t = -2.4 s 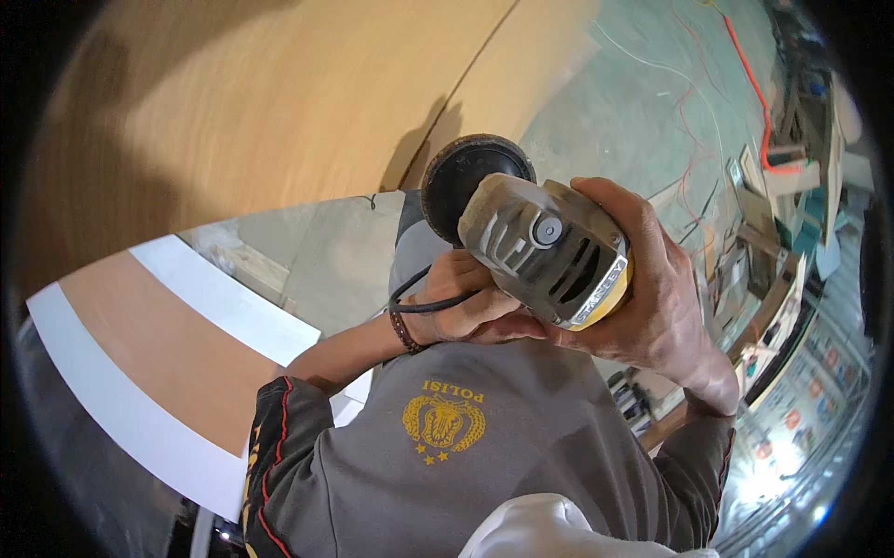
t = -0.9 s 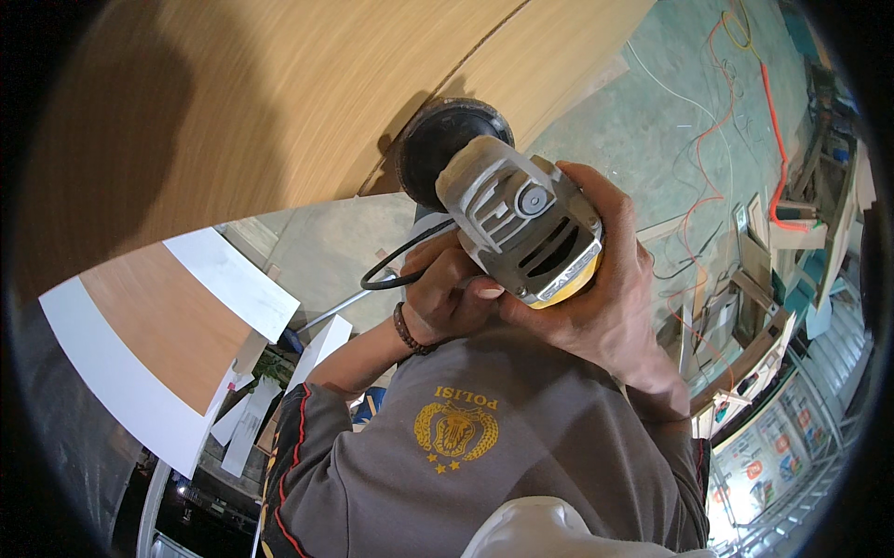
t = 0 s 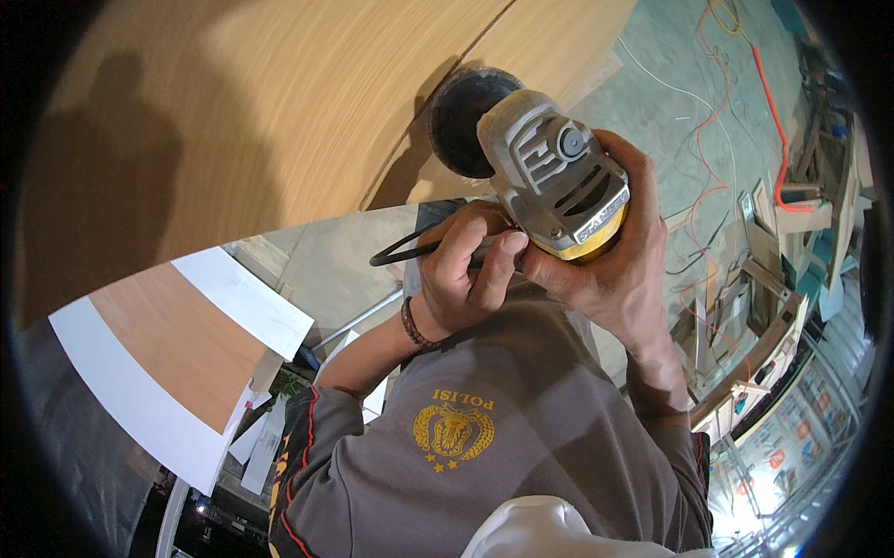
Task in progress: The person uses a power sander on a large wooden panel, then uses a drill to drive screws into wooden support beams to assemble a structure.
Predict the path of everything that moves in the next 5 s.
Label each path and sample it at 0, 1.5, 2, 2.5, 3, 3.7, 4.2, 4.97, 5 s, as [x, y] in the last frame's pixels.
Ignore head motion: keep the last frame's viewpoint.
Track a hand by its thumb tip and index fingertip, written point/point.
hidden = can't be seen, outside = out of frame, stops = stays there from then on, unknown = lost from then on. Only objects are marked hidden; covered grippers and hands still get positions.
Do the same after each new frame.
yellow angle grinder with sanding disc: [559, 188] [597, 147] [620, 193] [592, 178] [559, 126] [535, 125] [526, 136] [522, 147] [523, 150]
left hand: [514, 236]/[509, 229] [534, 213]/[528, 166] [501, 217]/[478, 149] [469, 238]/[426, 178] [461, 233]/[448, 183] [436, 223]/[470, 184] [558, 263]/[527, 175] [571, 280]/[543, 185] [569, 282]/[542, 185]
right hand: [515, 247]/[588, 137] [548, 180]/[620, 103] [583, 218]/[639, 160] [563, 220]/[617, 142] [528, 181]/[590, 91] [511, 184]/[575, 91] [503, 200]/[575, 93] [494, 206]/[567, 102] [491, 209]/[565, 103]

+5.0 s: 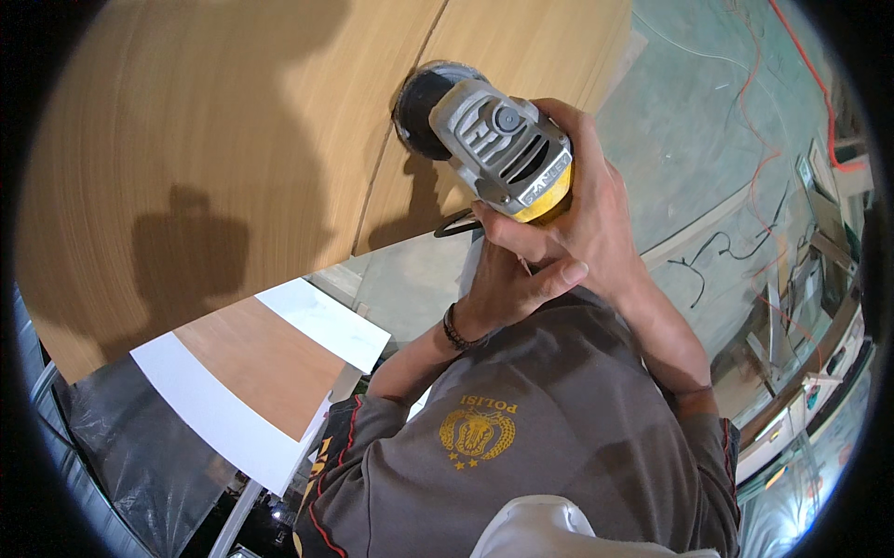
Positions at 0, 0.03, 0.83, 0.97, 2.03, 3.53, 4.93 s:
yellow angle grinder with sanding disc: [513, 160] [514, 163] [637, 179] [678, 187] [708, 248] [706, 262] [620, 327]
left hand: [580, 271]/[552, 188] [578, 273]/[551, 188] [544, 260]/[503, 198] [515, 225]/[463, 176] [474, 178]/[410, 149] [474, 109]/[422, 82] [509, 284]/[499, 269]
right hand: [488, 216]/[540, 111] [486, 219]/[538, 113] [601, 198]/[640, 133] [658, 194]/[683, 156] [715, 237]/[716, 232] [700, 258]/[710, 248] [600, 342]/[639, 311]

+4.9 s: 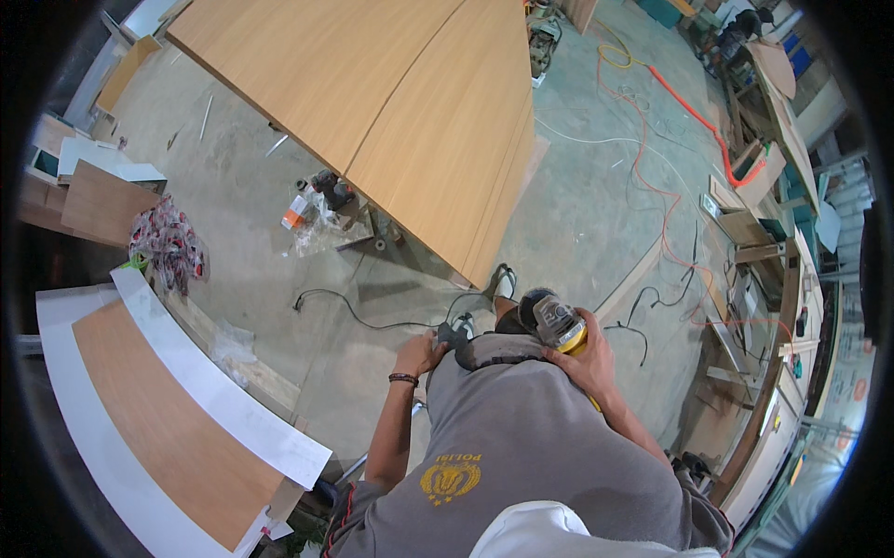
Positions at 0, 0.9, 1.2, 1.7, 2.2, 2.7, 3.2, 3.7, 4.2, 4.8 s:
yellow angle grinder with sanding disc: [564, 332] [568, 347] [570, 348] [570, 350] [572, 348] [587, 354] [639, 353] [667, 378] [649, 409] [646, 383]
left hand: [446, 346]/[434, 336] [456, 349]/[443, 342] [456, 349]/[442, 343] [454, 349]/[442, 340] [450, 346]/[441, 335] [459, 345]/[450, 335] [496, 335]/[489, 323] [539, 331]/[537, 322] [572, 310]/[560, 286] [577, 300]/[548, 286]
right hand: [549, 351]/[579, 313] [552, 366]/[583, 328] [553, 368]/[583, 328] [554, 368]/[583, 331] [551, 369]/[581, 334] [559, 376]/[591, 348] [609, 370]/[634, 348] [646, 375]/[657, 374] [631, 407]/[637, 412] [622, 386]/[639, 386]

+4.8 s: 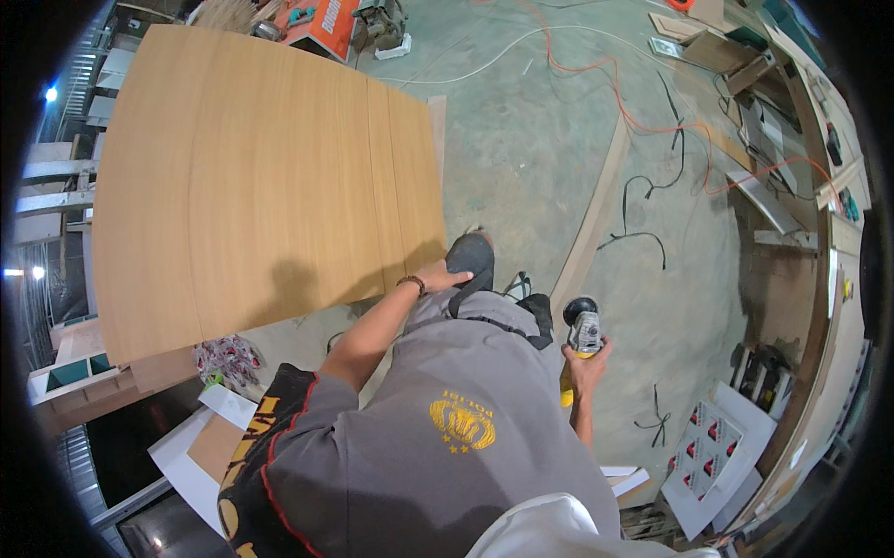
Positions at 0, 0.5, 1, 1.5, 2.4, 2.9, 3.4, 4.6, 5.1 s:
yellow angle grinder with sanding disc: [583, 345] [579, 272] [568, 217] [568, 255] [576, 292] [579, 293] [580, 304] stops
left hand: [469, 278]/[451, 270] [452, 243]/[436, 249] [447, 249]/[427, 251] [456, 271]/[429, 254] [469, 258]/[453, 248] [467, 255]/[454, 243] [483, 252]/[470, 236] [581, 141]/[572, 145] [687, 114]/[681, 116]
right hand: [568, 348]/[602, 336] [567, 265]/[598, 253] [554, 216]/[582, 208] [556, 251]/[582, 245] [570, 289]/[588, 289] [573, 289]/[589, 288] [523, 288]/[534, 293] [569, 256]/[564, 266] [714, 201]/[710, 205]

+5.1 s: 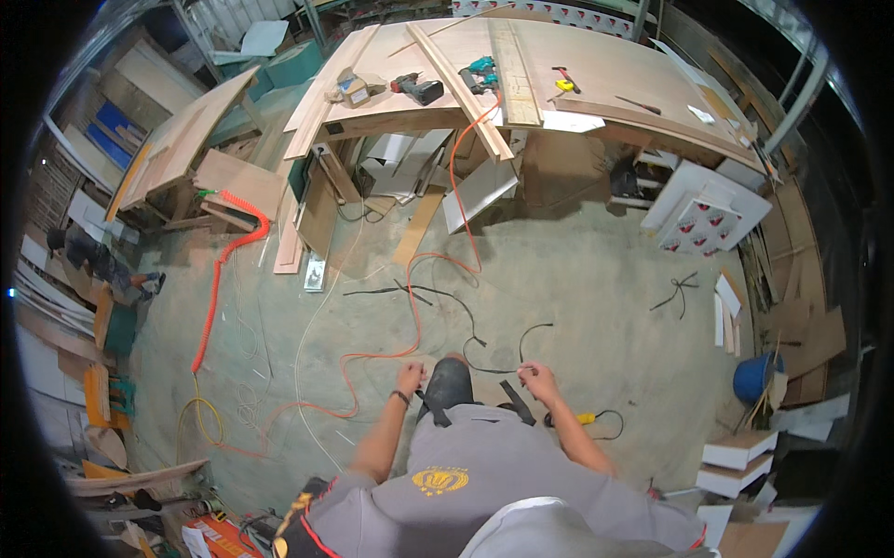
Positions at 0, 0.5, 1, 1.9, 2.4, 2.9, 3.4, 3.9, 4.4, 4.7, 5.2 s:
teal pneumatic nail gun: [481, 74] [481, 74] [485, 66] [502, 62] [550, 89] [555, 82] stops
long U-shaped wooden support beam: [455, 84] [455, 84] [455, 84] [457, 77] [509, 53] [518, 78] [544, 57] [607, 69] [608, 68] [608, 78] [589, 54]
left hand: [422, 362]/[424, 369] [441, 182]/[439, 185] [472, 141]/[471, 151] [491, 154]/[489, 166] [548, 111]/[543, 127] [596, 129]/[586, 142] [607, 158]/[587, 160] [622, 114]/[604, 112] [631, 120]/[614, 119] [602, 120]/[589, 121] [511, 135]/[498, 142]
right hand: [520, 371]/[521, 369] [534, 225]/[536, 228] [497, 81]/[501, 80] [508, 66]/[516, 64] [549, 91]/[560, 95] [503, 76]/[496, 93] [541, 68]/[520, 85] [604, 69]/[591, 78] [603, 90]/[604, 92] [606, 93]/[614, 89] [442, 91]/[438, 80]

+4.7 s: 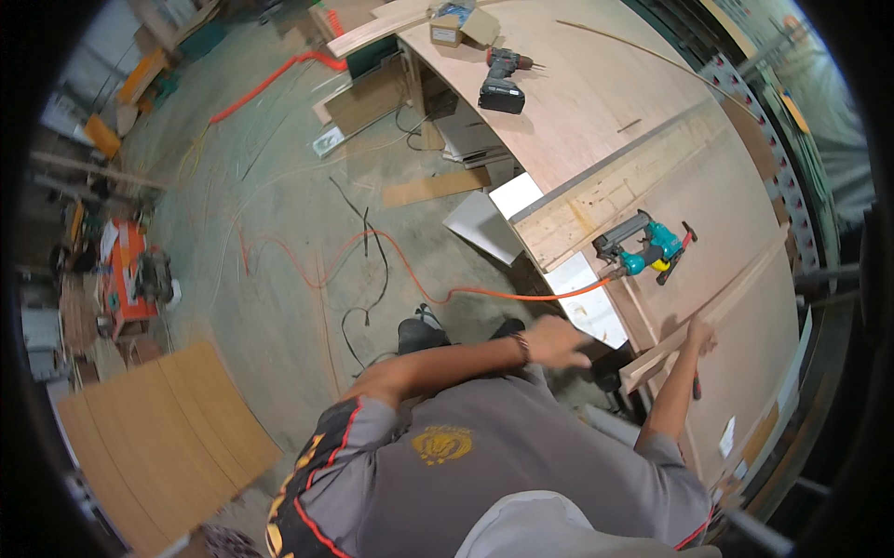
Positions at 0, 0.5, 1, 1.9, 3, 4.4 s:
long U-shaped wooden support beam: [712, 314] [721, 281] [721, 281] [721, 281] [721, 281] [725, 345]
black and red cordless drill: [501, 78] [501, 78] [511, 83] [585, 208] [424, 282] [410, 510]
left hand: [587, 366]/[587, 340] [469, 254]/[466, 238] [392, 185]/[392, 185] [465, 23]/[464, 21] [458, 15]/[456, 20] [634, 366]/[610, 365]
right hand: [695, 318]/[708, 324] [510, 115]/[529, 97] [495, 89]/[498, 76] [584, 207]/[585, 216] [448, 289]/[448, 311] [421, 504]/[421, 509]

